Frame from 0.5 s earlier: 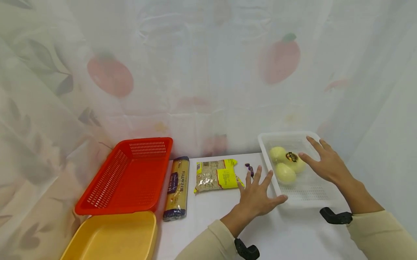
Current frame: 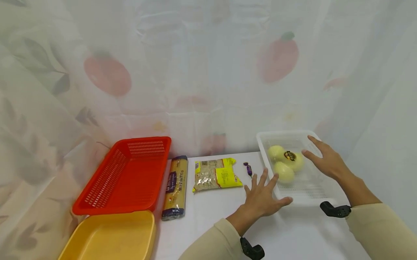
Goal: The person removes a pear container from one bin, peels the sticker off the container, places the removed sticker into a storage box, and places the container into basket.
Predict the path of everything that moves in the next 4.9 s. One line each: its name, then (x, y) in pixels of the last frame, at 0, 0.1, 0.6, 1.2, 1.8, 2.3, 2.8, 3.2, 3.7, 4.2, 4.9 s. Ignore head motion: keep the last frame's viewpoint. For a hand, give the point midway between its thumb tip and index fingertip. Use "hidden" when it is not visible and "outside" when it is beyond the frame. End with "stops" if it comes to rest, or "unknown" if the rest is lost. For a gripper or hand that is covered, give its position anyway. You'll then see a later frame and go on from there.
clear plastic container of pears: (294, 166) (294, 166) (294, 166) (294, 166) (294, 166) (294, 166) (294, 166) (294, 166) (293, 164) (293, 163) (296, 158)
right hand: (303, 144) (304, 144) (308, 144) (311, 145) (309, 154) (306, 159) (304, 160) (301, 163) (303, 162) (302, 160) (308, 156)

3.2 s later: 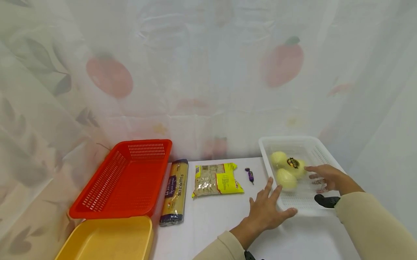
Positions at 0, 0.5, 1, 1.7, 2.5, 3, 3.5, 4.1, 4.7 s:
clear plastic container of pears: (296, 172) (296, 172) (297, 171) (300, 165) (306, 166) (306, 169) (301, 172) (288, 176) (268, 184)
right hand: (305, 170) (306, 169) (306, 167) (312, 163) (321, 163) (323, 165) (320, 168) (307, 175) (290, 190)

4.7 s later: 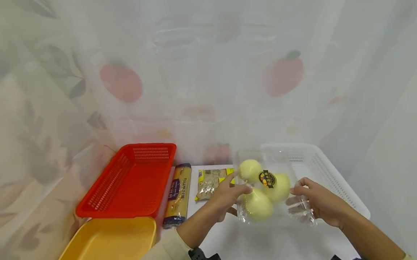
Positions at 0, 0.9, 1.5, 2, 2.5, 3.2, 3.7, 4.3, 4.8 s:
clear plastic container of pears: (270, 186) (247, 202) (238, 212) (233, 218) (230, 223) (228, 226) stops
left hand: (241, 180) (218, 195) (210, 206) (206, 215) (204, 222) (203, 227) (200, 225) (205, 218) (207, 219)
right hand: (291, 193) (266, 207) (255, 218) (251, 226) (249, 233) (247, 235) (246, 234) (249, 213) (241, 205)

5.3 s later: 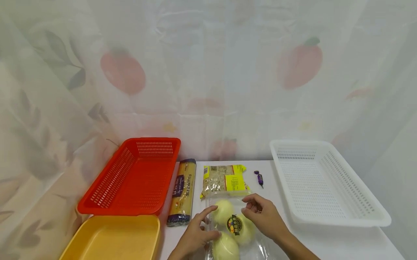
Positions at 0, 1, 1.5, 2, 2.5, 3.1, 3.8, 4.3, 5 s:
round black and yellow sticker: (235, 225) (234, 225) (235, 228) (235, 230) (238, 230) (230, 222) (232, 227) (231, 230) (228, 232)
left hand: (215, 222) (215, 221) (215, 221) (215, 221) (215, 222) (215, 221) (195, 227) (155, 229) (110, 240)
right hand: (238, 209) (231, 219) (231, 219) (230, 218) (232, 218) stops

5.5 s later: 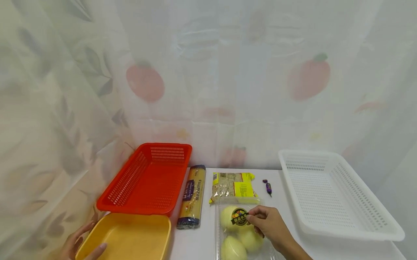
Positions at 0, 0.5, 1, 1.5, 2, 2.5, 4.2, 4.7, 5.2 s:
round black and yellow sticker: (240, 217) (240, 216) (240, 216) (240, 216) (240, 215) (234, 208) (158, 220) (147, 229) (139, 236)
left hand: (92, 231) (86, 244) unknown
right hand: (242, 219) (243, 219) (243, 218) (243, 218) (243, 216) (238, 210) (161, 220) (150, 230) (141, 235)

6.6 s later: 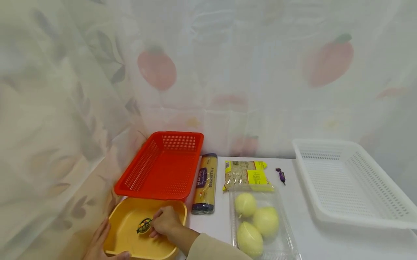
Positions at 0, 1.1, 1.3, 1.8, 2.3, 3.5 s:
right hand: (146, 224) (147, 228) (146, 228) (143, 226) (142, 223) (198, 214)

